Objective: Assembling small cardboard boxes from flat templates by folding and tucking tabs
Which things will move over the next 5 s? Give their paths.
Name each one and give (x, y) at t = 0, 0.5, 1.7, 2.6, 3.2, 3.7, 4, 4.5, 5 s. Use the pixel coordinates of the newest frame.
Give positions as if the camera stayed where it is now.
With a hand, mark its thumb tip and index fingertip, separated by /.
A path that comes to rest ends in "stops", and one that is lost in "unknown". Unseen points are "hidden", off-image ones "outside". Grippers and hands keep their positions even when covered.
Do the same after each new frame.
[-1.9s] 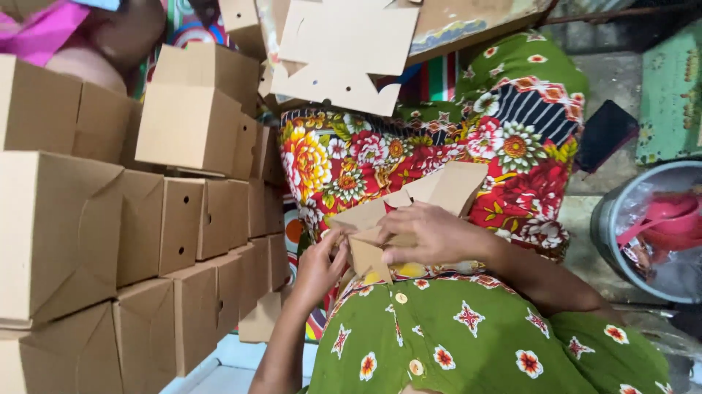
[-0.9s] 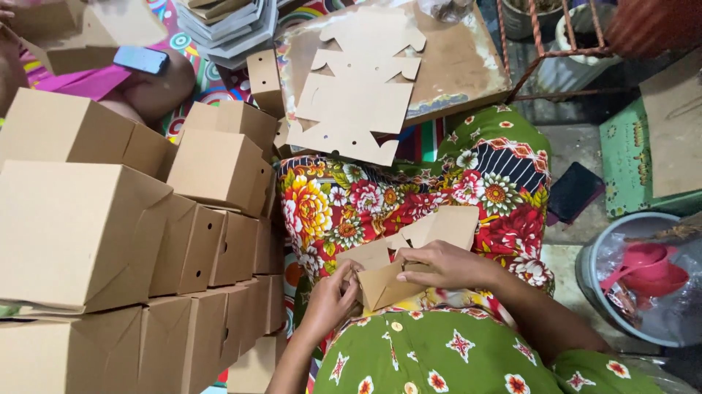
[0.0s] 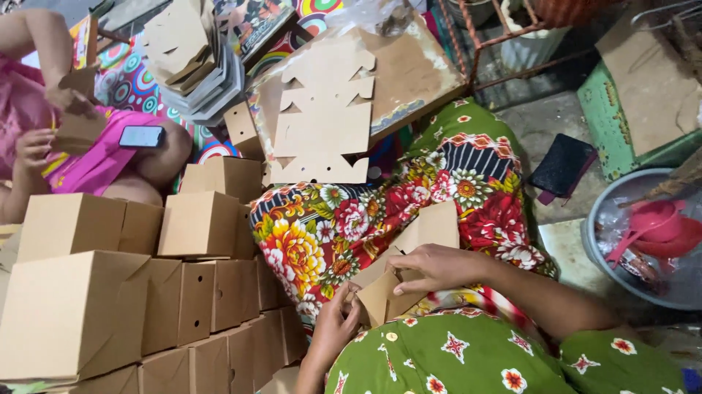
small brown cardboard box with hinged lid: (389, 274) (403, 266) (398, 262) (413, 268) (400, 259) (400, 264) (403, 263) (428, 256) (412, 252)
left hand: (359, 300)/(366, 296) (376, 294)/(377, 292) (377, 300)/(384, 295) (370, 304)/(375, 276) (356, 290)/(364, 267) (359, 295)/(369, 281) (364, 295)/(375, 276) (371, 297)/(384, 282) (374, 299)/(386, 284)
right hand: (397, 295)/(401, 281) (417, 284)/(418, 274) (414, 285)/(414, 278) (404, 308)/(404, 296) (393, 284)/(391, 272) (402, 278)/(399, 272) (403, 281)/(394, 268) (521, 299)/(506, 268) (432, 259)/(436, 256)

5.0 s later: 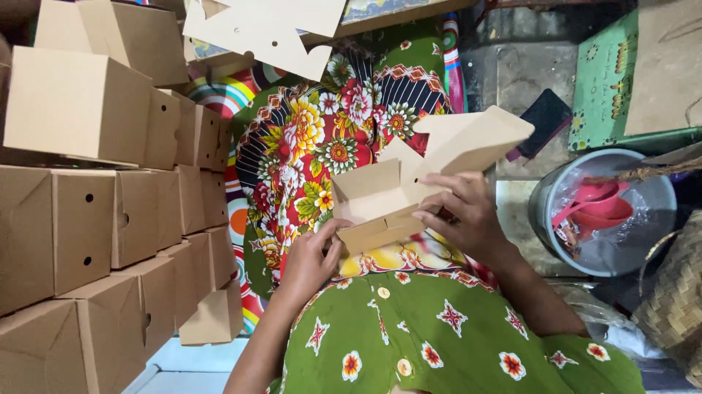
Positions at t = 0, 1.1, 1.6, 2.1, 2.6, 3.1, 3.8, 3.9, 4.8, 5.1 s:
small brown cardboard box with hinged lid: (393, 199) (382, 194) (375, 185) (385, 186) (383, 183) (369, 184) (350, 203) (353, 202) (362, 200) (366, 207)
left hand: (336, 243)/(351, 228) (344, 242)/(350, 236) (342, 246)/(350, 238) (342, 241)/(349, 247) (342, 242)/(349, 249) (359, 248)/(373, 228) (333, 248)/(349, 221) (336, 246)/(352, 222) (338, 256)/(361, 246) (340, 261)/(361, 260)
right hand: (419, 213)/(423, 210) (391, 213)/(397, 216) (395, 237)/(369, 229) (458, 217)/(462, 149) (510, 173)/(508, 146) (312, 186)/(340, 201) (400, 203)/(381, 178) (394, 193)/(376, 185) (377, 225)/(372, 205) (385, 240)/(376, 224)

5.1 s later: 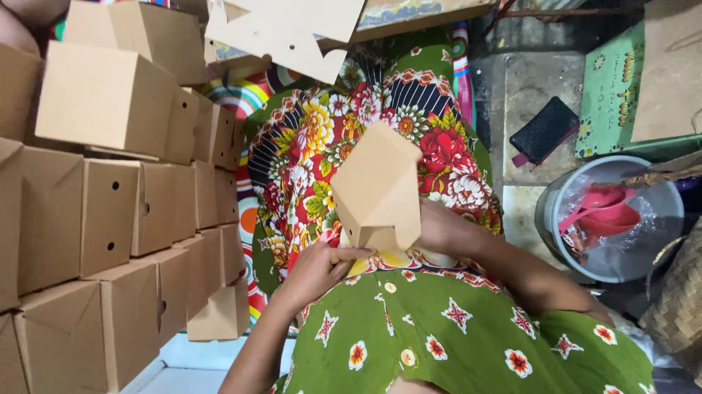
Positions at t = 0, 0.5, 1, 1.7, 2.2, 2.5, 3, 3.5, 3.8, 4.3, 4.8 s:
small brown cardboard box with hinged lid: (378, 206) (401, 192) (380, 176) (356, 209) (351, 215) (350, 217) (352, 225) (394, 227) (394, 215) (392, 217) (400, 215)
left hand: (352, 258)/(372, 258) (338, 260)/(367, 252) (326, 257)/(352, 243) (292, 244)/(310, 233) (295, 245)/(306, 241) (300, 243)/(311, 241) (312, 242)/(323, 237) (374, 244)/(381, 238) (346, 249)/(365, 237) (367, 255)/(389, 239) (370, 258)/(398, 243)
right hand: (396, 239)/(388, 224) (368, 222)/(358, 190) (433, 142)/(401, 147) (366, 235)/(357, 221) (411, 167)/(399, 119) (387, 212)/(370, 179) (411, 221)/(402, 217) (340, 199)/(313, 198) (380, 175)/(369, 183) (401, 185)/(383, 194) (428, 170)/(400, 192)

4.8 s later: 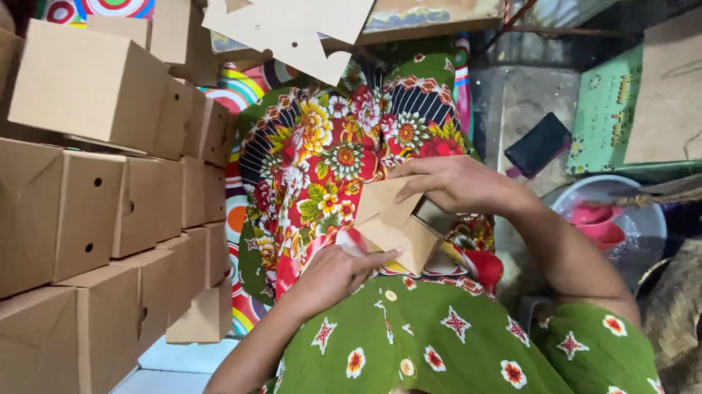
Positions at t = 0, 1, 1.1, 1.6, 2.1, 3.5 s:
small brown cardboard box with hinged lid: (399, 224) (406, 222) (406, 222) (403, 228) (409, 232) (383, 211)
left hand: (366, 267)/(395, 252) (358, 272)/(391, 257) (356, 271)/(391, 257) (354, 269)/(388, 248) (358, 252)/(380, 225) (358, 241)/(347, 223)
right hand: (430, 180)/(401, 202) (440, 179)/(419, 200) (442, 182)/(420, 201) (440, 206)/(413, 217) (432, 209)/(413, 226) (400, 217)/(407, 203)

